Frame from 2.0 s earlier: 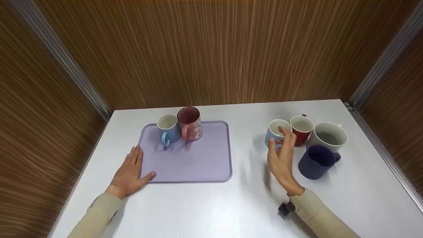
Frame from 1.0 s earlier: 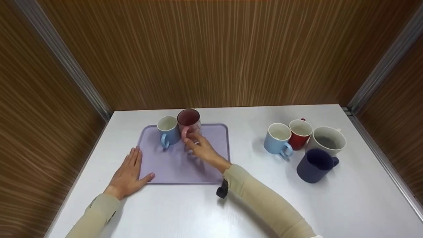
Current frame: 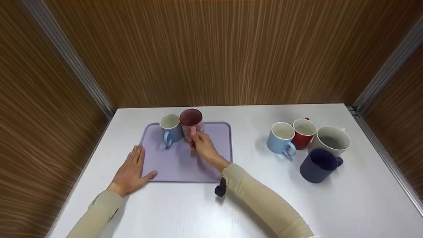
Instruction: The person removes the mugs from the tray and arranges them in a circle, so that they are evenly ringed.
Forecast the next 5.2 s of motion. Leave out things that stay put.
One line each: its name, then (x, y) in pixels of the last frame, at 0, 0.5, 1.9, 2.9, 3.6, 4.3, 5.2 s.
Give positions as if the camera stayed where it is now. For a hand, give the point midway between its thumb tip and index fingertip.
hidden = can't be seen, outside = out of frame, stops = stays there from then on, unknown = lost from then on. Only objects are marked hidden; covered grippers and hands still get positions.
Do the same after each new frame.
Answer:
pink patterned mug: (192, 124) (201, 128) (243, 141) (267, 152) (273, 155) (277, 154) (277, 151)
right hand: (195, 135) (211, 136) (265, 150) (286, 161) (293, 159) (299, 150) (299, 140)

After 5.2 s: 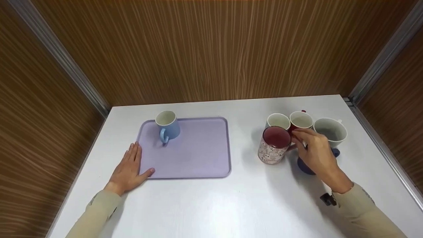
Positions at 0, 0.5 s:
pink patterned mug: (274, 145) (280, 138)
right hand: (295, 133) (247, 123)

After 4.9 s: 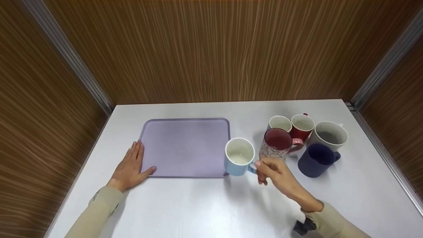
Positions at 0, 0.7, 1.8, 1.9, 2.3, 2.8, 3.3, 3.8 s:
light blue mug: (239, 157) (269, 174) (294, 174) (294, 174) (296, 173) (295, 168) stops
right hand: (262, 169) (296, 183) (319, 184) (318, 183) (318, 175) stops

